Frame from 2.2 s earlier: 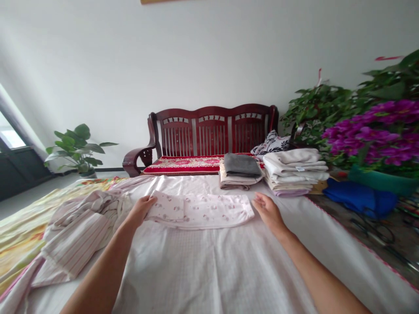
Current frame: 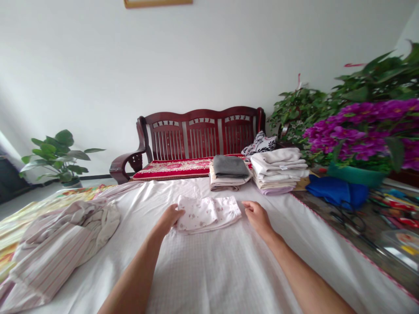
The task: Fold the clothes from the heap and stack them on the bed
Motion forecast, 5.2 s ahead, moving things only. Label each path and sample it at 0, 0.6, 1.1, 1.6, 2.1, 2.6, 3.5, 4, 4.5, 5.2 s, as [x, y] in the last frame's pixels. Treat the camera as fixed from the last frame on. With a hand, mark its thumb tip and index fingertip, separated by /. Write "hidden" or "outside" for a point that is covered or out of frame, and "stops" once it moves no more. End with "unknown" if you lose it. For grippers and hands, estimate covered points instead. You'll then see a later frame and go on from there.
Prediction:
pale pink printed pants: [208, 214] [231, 211] [228, 208] [228, 208] [229, 207] [230, 218] [284, 145] [274, 152] [273, 155] [266, 154]
left hand: [187, 210]/[184, 208] [229, 194]/[228, 187] [223, 209]/[220, 197] [224, 205]/[221, 203] [220, 201]/[221, 197] [220, 202]/[222, 201] [215, 217]/[222, 213] [215, 217]/[222, 213] [215, 218]/[222, 213] [200, 217]/[207, 208]
right hand: [248, 209]/[241, 203] [248, 206]/[243, 201] [239, 210]/[233, 205] [240, 211]/[236, 200] [244, 202]/[235, 201] [242, 209]/[237, 205] [288, 144]/[293, 141] [287, 143]/[297, 135] [270, 154]/[269, 156] [218, 202]/[217, 200]

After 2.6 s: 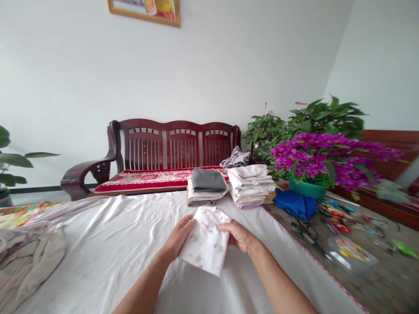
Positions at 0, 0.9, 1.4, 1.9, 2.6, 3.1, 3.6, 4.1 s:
pale pink printed pants: [206, 239] [255, 163] [248, 168] stops
pale pink printed long-sleeve shirt: outside outside outside outside outside outside outside [141, 244]
left hand: [196, 220]/[199, 218] [190, 236]/[199, 231] [191, 236]/[198, 230] [191, 237]/[199, 231] [175, 238]/[183, 226] [16, 239]/[16, 223] outside [113, 232]/[121, 224]
right hand: [218, 227]/[214, 222] [258, 161]/[262, 160] [258, 161]/[265, 155] [244, 170]/[243, 171] [195, 219]/[194, 216] [195, 225]/[192, 222] stops

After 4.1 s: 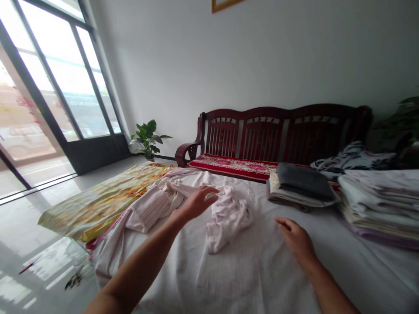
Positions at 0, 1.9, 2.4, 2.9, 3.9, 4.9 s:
pale pink printed long-sleeve shirt: [227, 215] [227, 214] [227, 214] [227, 214] [229, 211] [253, 225]
pink striped garment: [151, 208] [157, 163] [153, 198] [155, 197] [164, 194] [164, 194]
left hand: [216, 196]/[219, 193] [138, 152]/[144, 150] [138, 184]/[135, 186] unknown
right hand: [280, 224]/[274, 219] [280, 224]/[272, 219] [280, 224]/[272, 220] [281, 224]/[272, 220] [283, 228]/[272, 221] [272, 220]/[261, 215]

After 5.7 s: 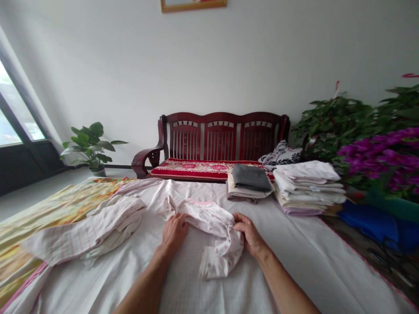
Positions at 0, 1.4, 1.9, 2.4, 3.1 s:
pale pink printed long-sleeve shirt: [215, 227] [207, 206] [203, 197] [190, 234] [197, 244]
left hand: [184, 222]/[188, 214] [173, 169]/[172, 167] [129, 148]/[132, 155] [162, 169]/[161, 166] [187, 238]/[191, 223]
right hand: [235, 227]/[232, 223] [263, 197]/[255, 184] [263, 180]/[260, 186] [237, 191]/[238, 195] [249, 221]/[243, 214]

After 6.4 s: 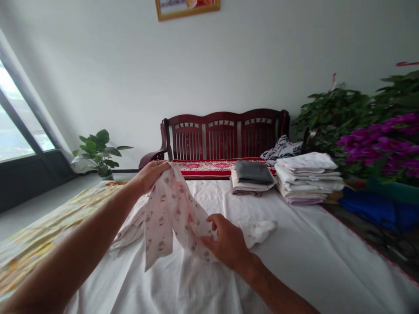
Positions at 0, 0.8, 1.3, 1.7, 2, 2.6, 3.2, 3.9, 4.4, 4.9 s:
pale pink printed long-sleeve shirt: [187, 220] [198, 196] [203, 228] [207, 237] [208, 237] [209, 238] [209, 236] [213, 238] [207, 237] [206, 237]
right hand: [204, 231]/[208, 221] [273, 145]/[271, 147] [241, 168]/[241, 171] [225, 217]/[222, 206] [228, 221]/[224, 212] [268, 212]/[272, 206] [241, 216]/[231, 206] [247, 218]/[239, 217] [247, 218]/[238, 218] [236, 215]/[228, 208]

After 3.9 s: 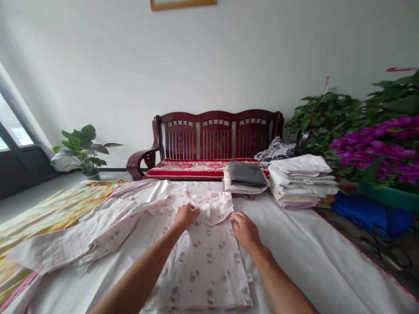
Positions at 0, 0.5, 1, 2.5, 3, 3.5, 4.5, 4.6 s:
pale pink printed long-sleeve shirt: [202, 246] [195, 245] [194, 245] [190, 244] [194, 245] stops
left hand: [197, 210]/[194, 210] [173, 197]/[174, 199] [172, 194]/[173, 196] [138, 200]/[137, 205] [192, 188]/[193, 185] [174, 209]/[178, 205] [182, 210]/[185, 199] [182, 207]/[185, 200]
right hand: [238, 223]/[230, 223] [239, 224]/[229, 223] [226, 221]/[219, 213] [225, 221]/[218, 219] [227, 222]/[219, 221] [228, 218]/[220, 209] [217, 211]/[212, 203] [217, 213]/[212, 211]

